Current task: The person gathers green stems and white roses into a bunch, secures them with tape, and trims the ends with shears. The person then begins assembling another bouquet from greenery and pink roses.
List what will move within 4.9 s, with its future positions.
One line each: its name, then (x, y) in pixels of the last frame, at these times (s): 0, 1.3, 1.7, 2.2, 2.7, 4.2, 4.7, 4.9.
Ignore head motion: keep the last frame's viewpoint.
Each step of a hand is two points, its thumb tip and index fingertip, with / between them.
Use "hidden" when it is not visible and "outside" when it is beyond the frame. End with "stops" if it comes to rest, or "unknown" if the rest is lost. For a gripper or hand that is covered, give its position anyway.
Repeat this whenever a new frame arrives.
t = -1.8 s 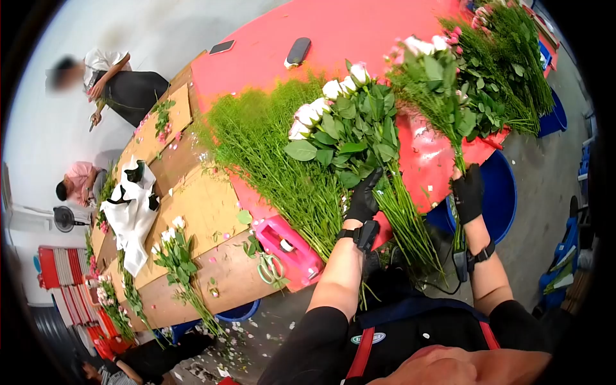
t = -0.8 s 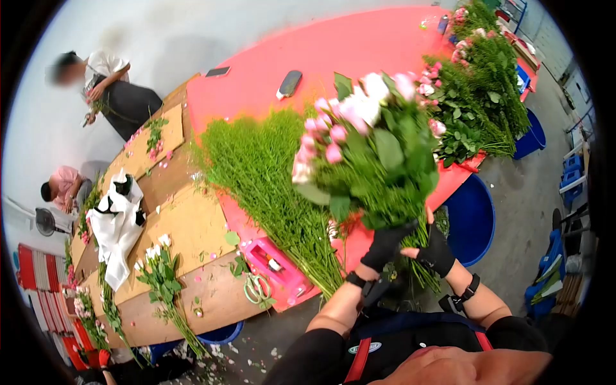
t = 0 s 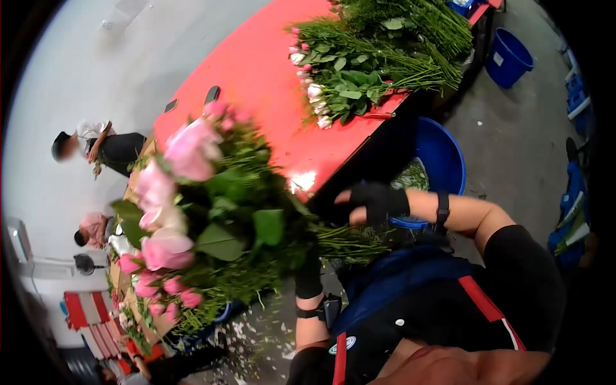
large bouquet of white and pink roses with greenery: (245, 226) (279, 371) (292, 367) (358, 325) (375, 290) (389, 282) (402, 271) (400, 272)
red-handled pruning shears: (373, 116) (373, 116) (351, 133) (435, 145) (443, 188) (446, 196) stops
left hand: (309, 237)/(303, 226) (279, 361)/(276, 348) (284, 352)/(283, 342) (343, 325)/(339, 311) (363, 282)/(358, 268) (382, 264)/(378, 263) (393, 267)/(390, 256) (392, 267)/(388, 257)
right hand: (355, 217)/(344, 197) (346, 143)/(349, 127) (363, 149)/(354, 130) (443, 144)/(443, 147) (461, 193)/(434, 188) (456, 200)/(441, 196) (459, 201)/(435, 193) (455, 200)/(435, 193)

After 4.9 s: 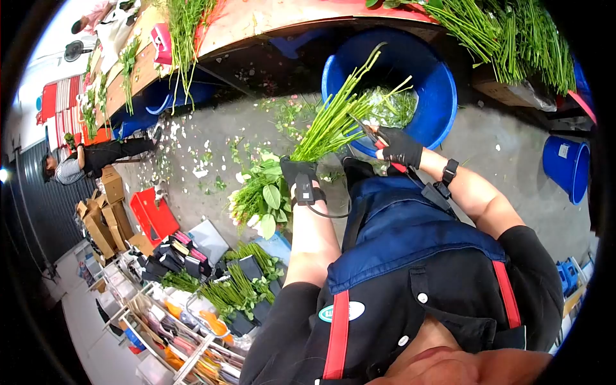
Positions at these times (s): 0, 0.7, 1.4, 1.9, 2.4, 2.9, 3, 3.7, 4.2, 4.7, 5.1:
large bouquet of white and pink roses with greenery: (290, 164) (287, 164) (298, 167) (293, 173) (295, 168) (294, 167) (294, 166) (284, 161) (248, 154) (243, 161) (248, 158)
red-handled pruning shears: (377, 141) (381, 142) (382, 146) (393, 153) (384, 142) (381, 143) (385, 145) (391, 146) (370, 137) (380, 150) (374, 144)
left hand: (285, 153)/(292, 142) (282, 153)/(291, 142) (294, 156)/(304, 147) (292, 156)/(300, 147) (318, 159)/(309, 155) (302, 158)/(303, 152) (309, 159)/(307, 154) (282, 149)/(289, 141) (251, 143)/(262, 136) (239, 148)/(247, 138) (247, 150)/(257, 140)
right hand: (379, 155)/(370, 129) (383, 160)/(371, 127) (384, 159)/(373, 131) (392, 168)/(381, 141) (386, 159)/(376, 134) (386, 161)/(375, 140) (389, 161)/(376, 137) (395, 160)/(382, 128) (360, 140)/(360, 131) (377, 158)/(368, 143) (364, 150)/(363, 135)

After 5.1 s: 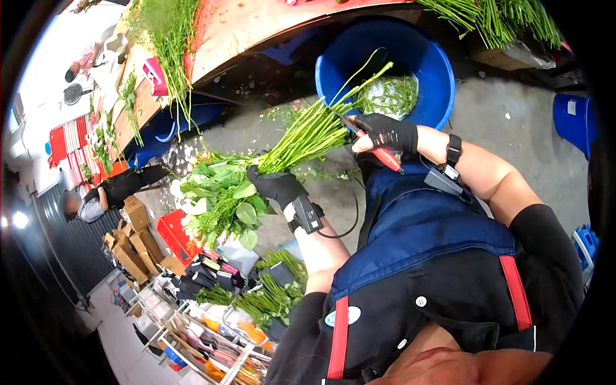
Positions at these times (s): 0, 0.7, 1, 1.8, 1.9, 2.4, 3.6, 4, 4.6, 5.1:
large bouquet of white and pink roses with greenery: (252, 174) (253, 174) (253, 172) (264, 178) (266, 181) (272, 188) (190, 49) outside (193, 5) outside
red-handled pruning shears: (368, 141) (369, 142) (373, 144) (375, 132) (369, 131) (341, 144) (347, 107) (322, 70) outside outside
left hand: (250, 167)/(258, 156) (258, 159)/(257, 155) (261, 158)/(257, 157) (274, 163)/(269, 161) (281, 164)/(274, 164) (279, 175)/(275, 173) (196, 81)/(194, 71) (213, 19)/(216, 17) (190, 16)/(192, 10) (194, 3)/(201, 3)
right hand: (356, 150)/(356, 135) (359, 149)/(355, 134) (369, 150)/(373, 143) (369, 141)/(360, 125) (363, 140)/(351, 121) (333, 154)/(317, 128) (328, 109)/(331, 101) (300, 71)/(301, 58) (248, 9)/outside (237, 5)/outside

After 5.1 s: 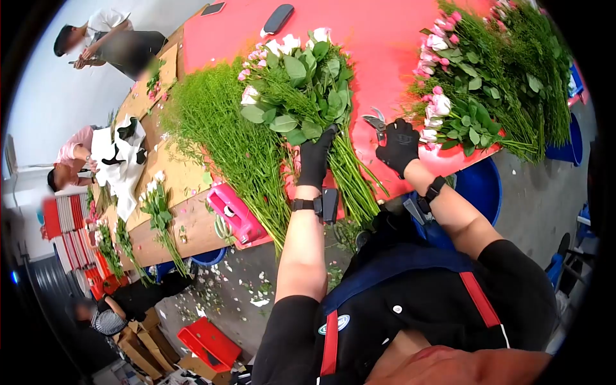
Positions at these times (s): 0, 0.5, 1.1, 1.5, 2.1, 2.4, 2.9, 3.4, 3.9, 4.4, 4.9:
large bouquet of white and pink roses with greenery: (313, 117) (316, 116) (316, 116) (316, 116) (316, 116) (316, 116) (316, 116) (316, 116) (318, 119) (317, 120) (355, 99)
red-handled pruning shears: (384, 131) (422, 174) (453, 155) (453, 155) (453, 155) (453, 155) (453, 155) (480, 135) (479, 148) stops
small leafy bunch of pale roses: (462, 125) (462, 125) (462, 125) (467, 120) hidden (554, 90) stops
left hand: (332, 132)/(330, 129) (320, 209)/(306, 196) (346, 236)/(335, 222) (359, 228)/(350, 216) (340, 233)/(330, 225) (339, 238)/(333, 234) (333, 259)/(324, 253) (316, 284)/(305, 276) (306, 320)/(297, 315) (311, 335)/(311, 334) (311, 335)/(312, 333)
right hand: (380, 146)/(390, 132) (423, 192)/(429, 174) (480, 158)/(481, 150) (505, 143)/(508, 136) unknown

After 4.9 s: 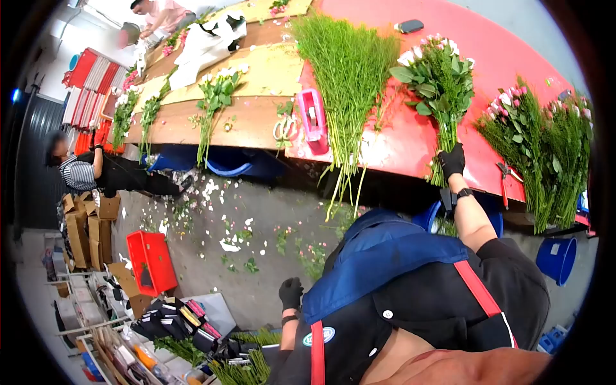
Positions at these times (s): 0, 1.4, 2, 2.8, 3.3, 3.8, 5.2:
branching green filler stem: hidden (395, 91) (359, 124) (302, 143) (304, 168) (307, 160) (316, 176)
left hand: (297, 279)/(295, 279) (315, 263)/(309, 260) (313, 272)/(310, 270) (335, 179)/(333, 169) (339, 203)/(343, 192) (345, 193)/(347, 184) (321, 173)/(325, 169)
right hand: (441, 152)/(454, 141) (391, 98)/(376, 92) (360, 122)/(357, 120) (343, 156)/(346, 154) (319, 167)/(328, 174) (325, 164)/(325, 164) (336, 170)/(334, 165)

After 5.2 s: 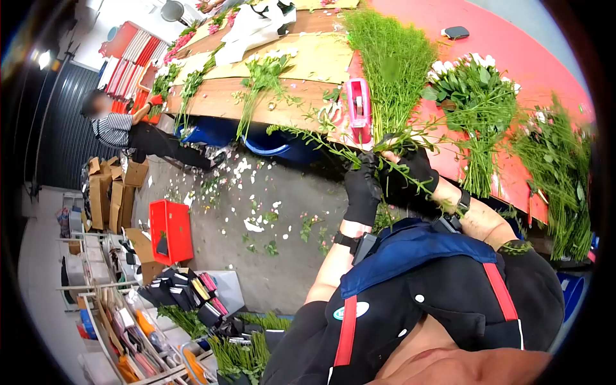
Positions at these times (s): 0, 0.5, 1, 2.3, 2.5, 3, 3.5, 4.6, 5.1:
branching green filler stem: (361, 157) (333, 133) (280, 109) (276, 101) (277, 101) (281, 101) (283, 99) (284, 108) (299, 113)
pale green-handled scissors: (331, 112) (331, 112) (324, 111) (294, 126) (294, 130) (299, 132) (311, 132) (339, 101) (339, 101)
left hand: (366, 156)/(369, 153) (343, 146)/(347, 140) (278, 128)/(281, 124) (274, 119)/(277, 117) (274, 120)/(278, 118) (281, 120)/(284, 118) (279, 119)/(281, 120) (284, 126)/(290, 126) (297, 128)/(304, 131)
right hand: (383, 153)/(381, 148) (358, 121)/(352, 119) (322, 111)/(331, 105) (288, 132)/(289, 111) (289, 133)/(290, 115) (292, 132)/(292, 115) (300, 131)/(305, 122) (282, 141)/(289, 143) (305, 141)/(310, 142)

